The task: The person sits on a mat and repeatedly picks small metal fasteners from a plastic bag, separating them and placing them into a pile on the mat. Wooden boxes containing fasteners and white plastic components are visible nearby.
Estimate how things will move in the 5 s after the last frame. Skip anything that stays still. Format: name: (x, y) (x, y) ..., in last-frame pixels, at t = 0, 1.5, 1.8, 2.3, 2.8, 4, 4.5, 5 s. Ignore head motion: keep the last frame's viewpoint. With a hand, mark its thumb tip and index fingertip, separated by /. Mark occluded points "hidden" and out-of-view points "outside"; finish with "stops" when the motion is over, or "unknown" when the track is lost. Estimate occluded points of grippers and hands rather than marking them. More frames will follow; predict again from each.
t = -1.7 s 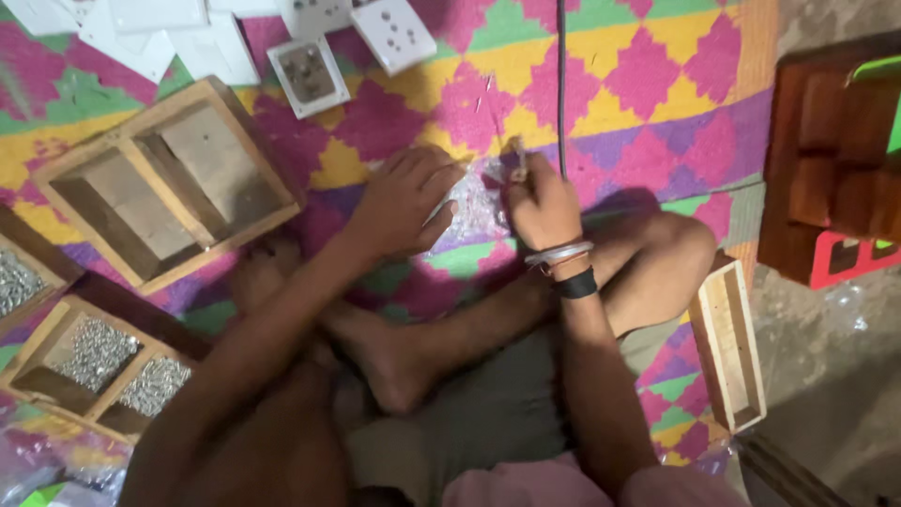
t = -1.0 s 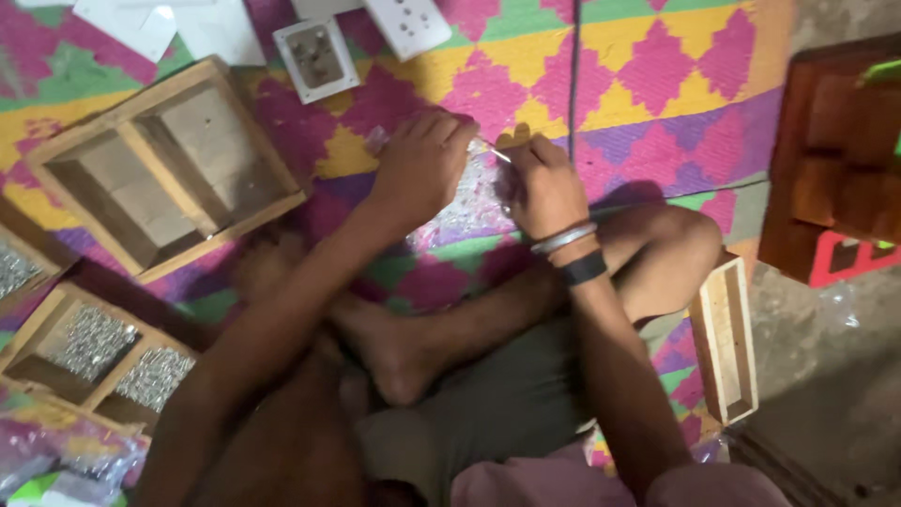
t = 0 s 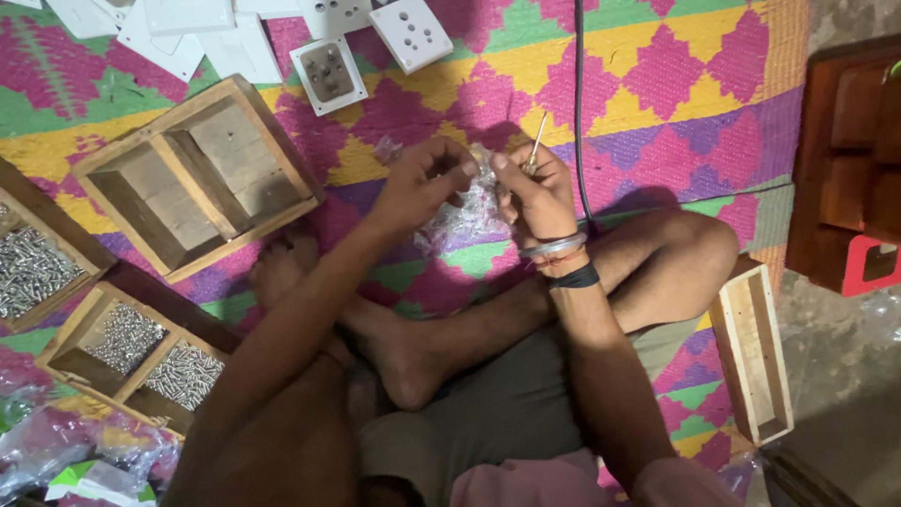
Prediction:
small screwdriver: (532, 158) (494, 183) (502, 179) (516, 173) (532, 178) (528, 174) (528, 169) (570, 157)
small clear screw packet: (481, 163) (474, 170) (487, 177) (479, 169) (492, 158) (493, 153) (490, 161) (207, 265)
left hand: (475, 170)/(471, 167) (460, 163)/(467, 154) (463, 177)/(469, 165) (476, 159)/(471, 167) (484, 143)/(484, 151) (482, 148)/(482, 144) (485, 156)/(478, 147) (202, 260)/(209, 232)
right hand: (499, 158)/(508, 171) (488, 182)/(494, 176) (521, 172)/(527, 168) (485, 183)/(487, 189) (511, 171)/(505, 182) (512, 160)/(505, 164) (508, 164)/(501, 165) (552, 140)/(538, 147)

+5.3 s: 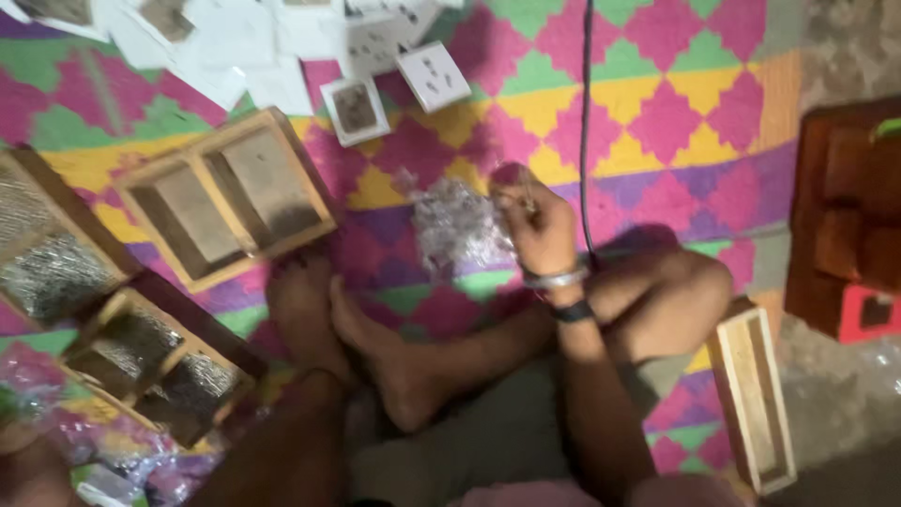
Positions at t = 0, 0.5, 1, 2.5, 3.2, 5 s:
small screwdriver: (529, 200) (538, 206) (522, 198) (526, 223) (557, 201) (521, 207)
small clear screw packet: hidden (490, 206) (480, 203) (489, 195) (493, 168) hidden
left hand: (331, 277)/(323, 274) (483, 226)/(478, 203) (466, 201)/(465, 197) (473, 176)/(475, 178) (487, 168)/(486, 161) (314, 230)/(328, 212)
right hand: (508, 200)/(507, 193) (507, 210)/(505, 208) (511, 206)/(509, 227) (495, 228)/(494, 225) (530, 190)/(523, 181) (489, 196)/(488, 198)

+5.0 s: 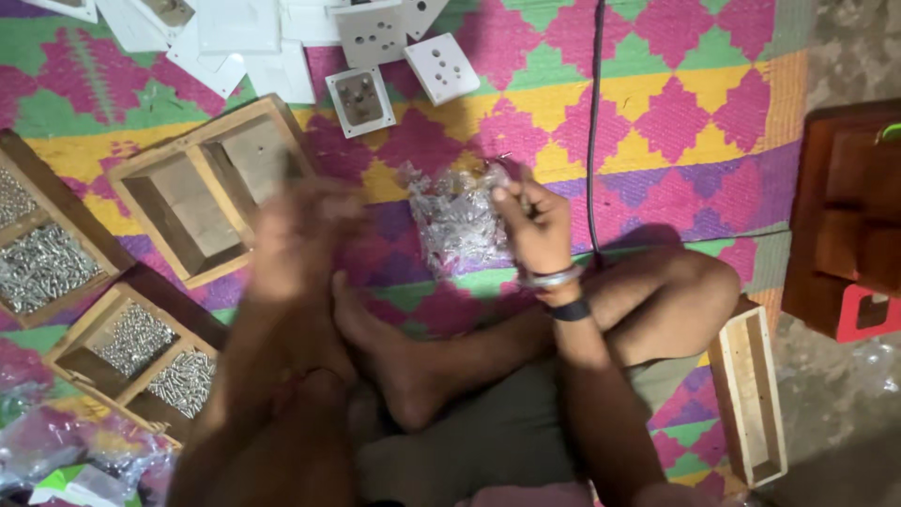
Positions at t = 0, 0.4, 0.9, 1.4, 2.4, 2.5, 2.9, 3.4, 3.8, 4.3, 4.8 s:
small screwdriver: (527, 204) (525, 201) (520, 199) (493, 210) (516, 214) (520, 211) (516, 236) (542, 205) (535, 212) (520, 212) (535, 245)
small clear screw packet: (497, 180) (492, 195) (467, 190) (478, 194) (496, 201) (491, 201) (481, 201) (498, 184) (500, 186) (470, 211) hidden
left hand: (316, 225)/(331, 207) (484, 203)/(488, 196) (465, 204)/(464, 193) (465, 196)/(466, 184) (486, 200)/(493, 198) (484, 199)/(490, 198) (482, 172)/(478, 181) (484, 177)/(480, 174) (489, 183)/(478, 176) (456, 215)/(457, 198) (310, 247)/(307, 249)
right hand: (495, 192)/(493, 195) (501, 198)/(494, 214) (492, 202)/(487, 206) (495, 209)/(494, 216) (503, 214)/(497, 221) (493, 215)/(492, 223) (500, 223)/(501, 224) (527, 192)/(523, 199) (525, 190)/(520, 203) (501, 208)/(485, 225) (566, 221)/(501, 244)

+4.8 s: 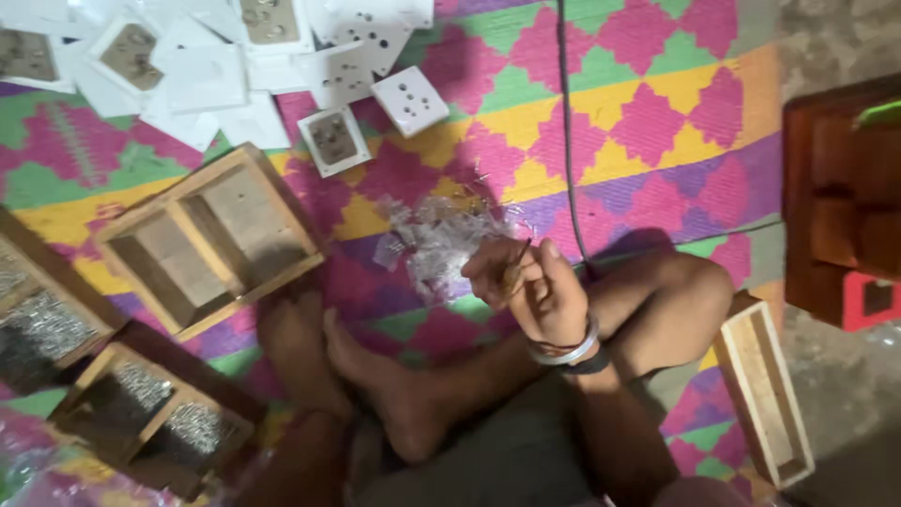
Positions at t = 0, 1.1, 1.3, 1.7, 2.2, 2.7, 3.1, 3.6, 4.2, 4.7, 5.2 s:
small screwdriver: (518, 268) (500, 237) (493, 237) (490, 231) (490, 229) (467, 240) (540, 184) (500, 269) (516, 220) (505, 241) (489, 236)
small clear screw packet: hidden hidden hidden (442, 229) (453, 228) (452, 231) (464, 243) (467, 227) (473, 211) hidden hidden
left hand: (301, 285)/(299, 288) (398, 228)/(399, 208) (402, 226)/(399, 215) (426, 225)/(437, 221) (447, 233)/(453, 227) (438, 229)/(442, 216) (453, 253)/(460, 238) (460, 208)/(460, 212) (462, 216)/(467, 212) outside/(26, 332) (393, 216)/(382, 210)
right hand: (546, 241)/(484, 269) (501, 215)/(477, 236) (464, 233)/(463, 232) (463, 240)/(456, 237) (474, 232)/(462, 244) (465, 240)/(467, 238) (523, 201)/(520, 212) (488, 244)/(485, 251) (499, 213)/(495, 230) (474, 228)/(478, 241) (462, 235)/(466, 241)

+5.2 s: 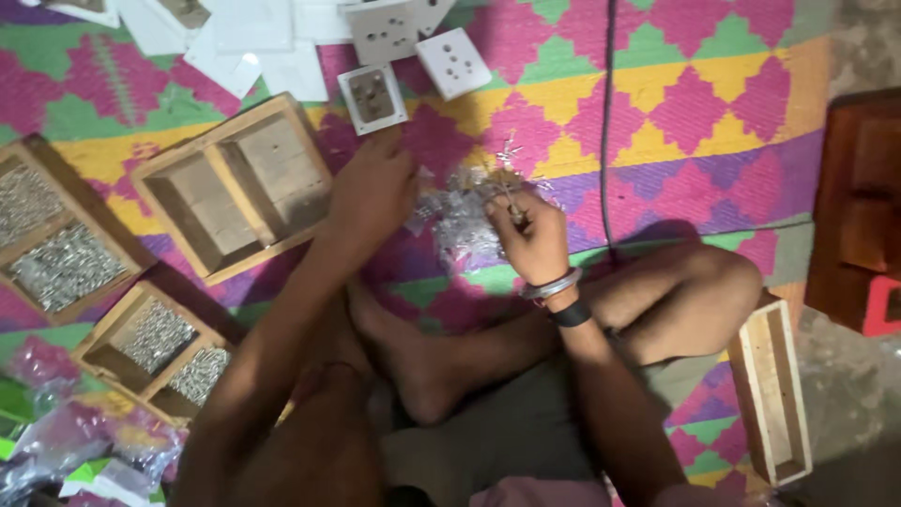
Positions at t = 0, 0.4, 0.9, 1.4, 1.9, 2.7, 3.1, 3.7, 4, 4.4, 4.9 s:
small screwdriver: (515, 210) (511, 202) (515, 208) (488, 207) (543, 172) (524, 228) (545, 196) (540, 199) (536, 196) (530, 192) (488, 202)
small clear screw packet: (494, 203) (472, 203) (474, 193) (477, 196) (482, 215) (482, 196) (478, 183) hidden hidden hidden hidden
small clear screw packet: hidden hidden hidden hidden hidden hidden hidden hidden (460, 181) (485, 201) (474, 194)
left hand: (423, 180)/(412, 174) (461, 211)/(463, 207) (467, 201)/(466, 194) (465, 201)/(470, 189) (474, 216)/(478, 206) (467, 167)/(468, 184) (465, 181)/(472, 173) (12, 291)/(31, 274) (312, 195)/(328, 182) (477, 201)/(478, 198) (465, 190)/(470, 186)
right hand: (489, 206)/(492, 213) (493, 206)/(485, 216) (494, 201)/(487, 208) (490, 208)/(492, 208) (538, 179)/(528, 194) (498, 223)/(501, 230) (534, 179)/(526, 184) (510, 186)/(506, 186) (466, 180)/(471, 175) (502, 196)/(498, 198) (489, 206)/(489, 209)

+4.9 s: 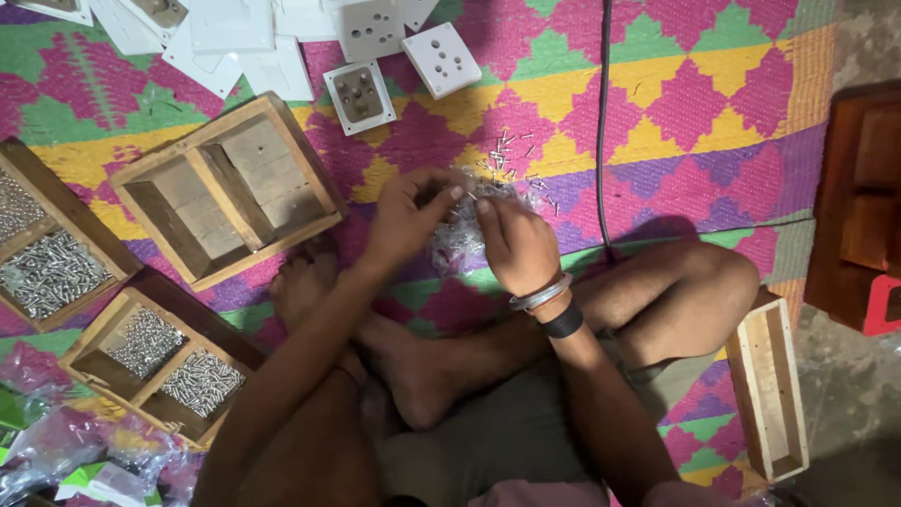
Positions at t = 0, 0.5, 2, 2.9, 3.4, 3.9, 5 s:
small screwdriver: (481, 203) hidden (532, 204) (516, 215) (518, 198) (520, 206) (519, 196)
small clear screw packet: (467, 194) (479, 205) (484, 196) (494, 183) (483, 189) (487, 188) hidden
left hand: (458, 190)/(463, 185) (466, 195)/(470, 185) (473, 202)/(475, 205) (482, 179)/(474, 187) (481, 177)/(482, 169) (478, 188)/(476, 169) (469, 206)/(473, 197)
right hand: (482, 207)/(483, 210) (499, 188)/(508, 200) (507, 203)/(501, 211) (496, 205)/(498, 214) (492, 195)/(487, 206) (506, 199)/(500, 204) (497, 206)/(491, 208)

